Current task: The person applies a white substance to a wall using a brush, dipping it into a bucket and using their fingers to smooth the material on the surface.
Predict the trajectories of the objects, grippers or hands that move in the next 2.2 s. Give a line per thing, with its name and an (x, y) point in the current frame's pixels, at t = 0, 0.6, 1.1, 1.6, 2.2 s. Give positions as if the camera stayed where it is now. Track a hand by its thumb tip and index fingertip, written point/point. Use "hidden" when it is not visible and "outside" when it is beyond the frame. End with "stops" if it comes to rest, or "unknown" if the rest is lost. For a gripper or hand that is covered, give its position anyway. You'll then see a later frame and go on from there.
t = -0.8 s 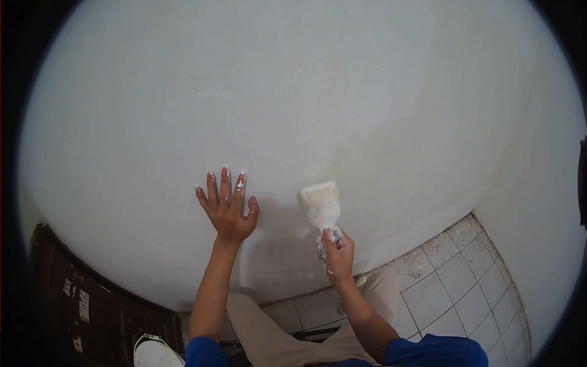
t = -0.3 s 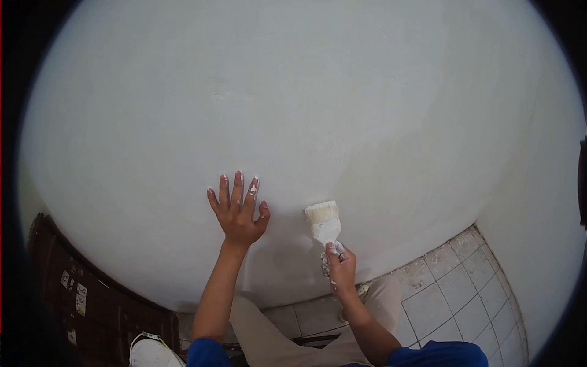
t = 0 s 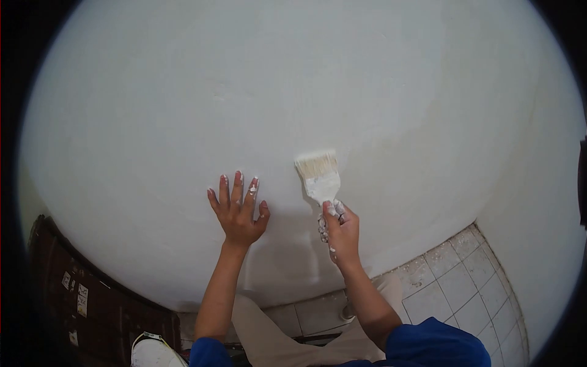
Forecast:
white paintbrush: (322, 187) (308, 189) (305, 188) (310, 204) (313, 185)
right hand: (326, 204)/(322, 215) (312, 211)/(306, 215) (307, 208)/(304, 212) (311, 221)/(306, 221) (314, 206)/(308, 213)

